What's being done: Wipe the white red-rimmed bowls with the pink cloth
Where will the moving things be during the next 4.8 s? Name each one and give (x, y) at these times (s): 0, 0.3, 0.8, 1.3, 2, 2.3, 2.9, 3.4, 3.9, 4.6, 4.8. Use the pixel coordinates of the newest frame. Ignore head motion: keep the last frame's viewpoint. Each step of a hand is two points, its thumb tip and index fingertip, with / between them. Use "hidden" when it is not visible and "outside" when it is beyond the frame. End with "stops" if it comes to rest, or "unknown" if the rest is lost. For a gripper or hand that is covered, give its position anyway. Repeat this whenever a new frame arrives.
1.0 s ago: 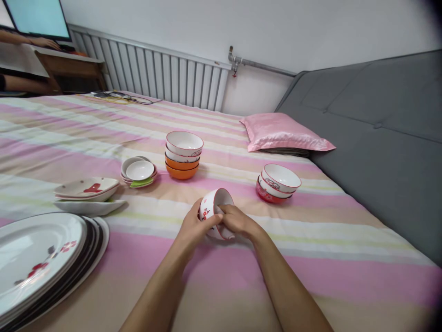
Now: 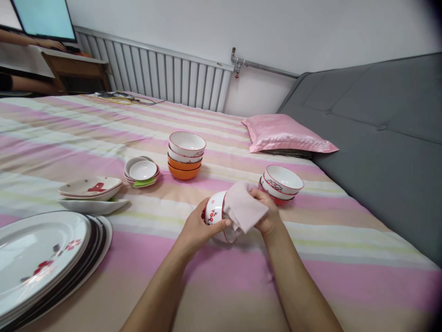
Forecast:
white red-rimmed floral bowl: (219, 215) (224, 216) (223, 225) (223, 226) (229, 219) (228, 221) (224, 224) (232, 222) (226, 226) (219, 235) (218, 217)
pink cloth: (243, 208) (271, 186) (226, 204) (226, 205) (238, 200) (235, 200) (228, 212) (246, 207) (241, 212) (231, 219) (232, 208)
left hand: (232, 220)/(220, 198) (230, 220)/(221, 199) (232, 230)/(225, 208) (232, 234)/(225, 213) (237, 241)/(222, 197) (238, 242)/(213, 194) (233, 239)/(209, 193) (237, 246)/(217, 194) (244, 237)/(210, 192) (223, 224)/(202, 194) (224, 225)/(201, 183)
right hand: (244, 195)/(240, 193) (269, 184)/(272, 183) (240, 211)/(232, 209) (236, 217)/(222, 199) (237, 196)/(228, 196) (234, 199)/(226, 197) (223, 220)/(215, 219) (236, 199)/(229, 198) (230, 200)/(220, 201) (219, 205)/(207, 207) (224, 200)/(213, 196)

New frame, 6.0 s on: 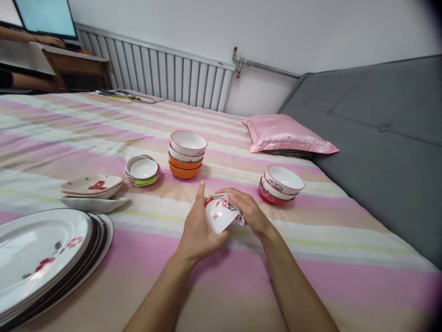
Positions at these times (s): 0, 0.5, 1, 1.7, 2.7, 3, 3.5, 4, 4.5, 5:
white red-rimmed floral bowl: (221, 215) (217, 219) (222, 214) (214, 220) (226, 255) (215, 279) outside outside outside outside
pink cloth: (235, 209) (220, 207) (236, 207) (223, 218) (232, 221) (224, 238) (208, 295) outside (212, 331) outside
left hand: (222, 227)/(203, 182) (225, 224)/(202, 183) (224, 228)/(206, 184) (221, 226)/(198, 188) (219, 224)/(225, 216) (203, 250)/(218, 240) outside/(167, 303) outside outside/(164, 326) outside/(168, 325)
right hand: (228, 195)/(216, 194) (217, 206)/(206, 203) (229, 193)/(219, 194) (216, 205)/(203, 204) (225, 229)/(218, 214) (213, 247)/(210, 233) (190, 290)/(192, 280) (188, 321)/(195, 318) (192, 329)/(198, 321) outside/(200, 328)

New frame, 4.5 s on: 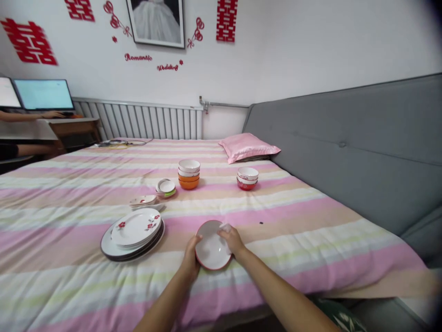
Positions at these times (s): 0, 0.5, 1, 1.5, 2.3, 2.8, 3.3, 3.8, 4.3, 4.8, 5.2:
pink cloth: (225, 231) (226, 231) (229, 232) (241, 234) (242, 237) (244, 223) (239, 227) (252, 212) (248, 221) (245, 220) (236, 224)
right hand: (217, 231)/(219, 232) (219, 233)/(221, 232) (222, 232)/(221, 230) (236, 230)/(236, 232) (241, 232)/(245, 232) (248, 217)/(251, 216) (238, 230)/(241, 221) (256, 209)/(257, 208) (246, 220)/(250, 214) (243, 222)/(246, 215) (237, 230)/(236, 219)

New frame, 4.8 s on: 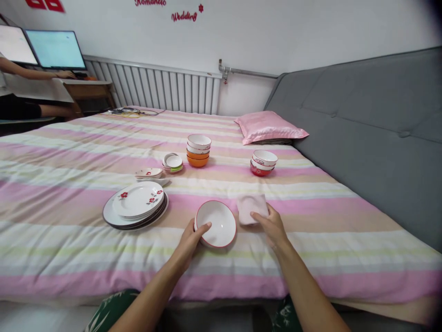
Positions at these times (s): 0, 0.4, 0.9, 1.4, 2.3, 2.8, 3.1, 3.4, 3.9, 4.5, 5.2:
pink cloth: (252, 208) (242, 212) (224, 224) (225, 223) (222, 232) (221, 233) (222, 238) (223, 241) (228, 235) (224, 233) (220, 244)
left hand: (210, 222)/(208, 215) (209, 220)/(208, 215) (212, 223)/(210, 216) (219, 232)/(212, 213) (225, 241)/(212, 211) (224, 237)/(212, 211) (224, 238)/(212, 211) (224, 238)/(211, 211) (226, 241)/(213, 211) (225, 243)/(213, 211) (221, 242)/(210, 213)
right hand: (250, 211)/(255, 203) (242, 219)/(242, 207) (220, 242)/(219, 217) (222, 245)/(216, 235) (222, 242)/(212, 235) (218, 243)/(209, 228) (218, 254)/(213, 221) (216, 260)/(213, 219) (224, 251)/(215, 227) (223, 254)/(216, 217) (211, 260)/(212, 227)

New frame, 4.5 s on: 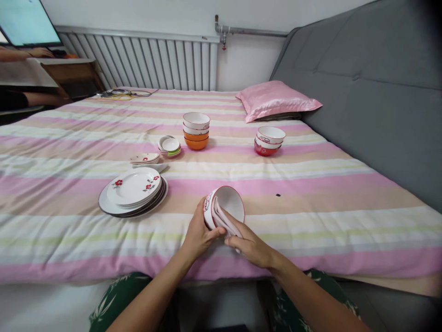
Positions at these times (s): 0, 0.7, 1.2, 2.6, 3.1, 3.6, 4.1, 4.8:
pink cloth: (225, 219) (221, 230) (223, 235) (229, 227) (232, 222) (230, 226) (232, 221) (227, 229)
left hand: (225, 229)/(212, 195) (222, 228)/(210, 197) (220, 220)/(209, 196) (221, 215)/(212, 197) (228, 226)/(215, 195) (222, 219)/(212, 195) stops
right hand: (224, 240)/(215, 202) (212, 246)/(212, 213) (218, 244)/(210, 224) (237, 230)/(218, 221) (222, 227)/(217, 216) (224, 232)/(214, 220) (238, 227)/(219, 219) (227, 236)/(214, 227)

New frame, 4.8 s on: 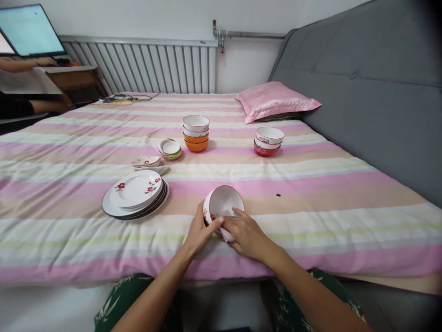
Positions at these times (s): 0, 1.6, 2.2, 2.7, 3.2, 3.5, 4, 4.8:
white red-rimmed floral bowl: (224, 208) (230, 218) (236, 226) (233, 230) (234, 223) (229, 232) (232, 223) (230, 222)
pink cloth: (227, 230) (217, 214) (243, 198) (236, 207) (217, 215) (224, 209) (244, 202) (243, 198)
left hand: (221, 217)/(211, 197) (230, 237)/(228, 224) (240, 248)/(228, 205) (236, 248)/(225, 208) (232, 240)/(232, 229) (235, 244)/(230, 218) (233, 244)/(224, 205) (225, 243)/(221, 202)
right hand: (228, 236)/(214, 227) (213, 241)/(208, 224) (243, 200)/(237, 196) (240, 216)/(231, 202) (219, 243)/(208, 234) (233, 224)/(220, 215) (250, 194)/(237, 193) (243, 207)/(237, 195)

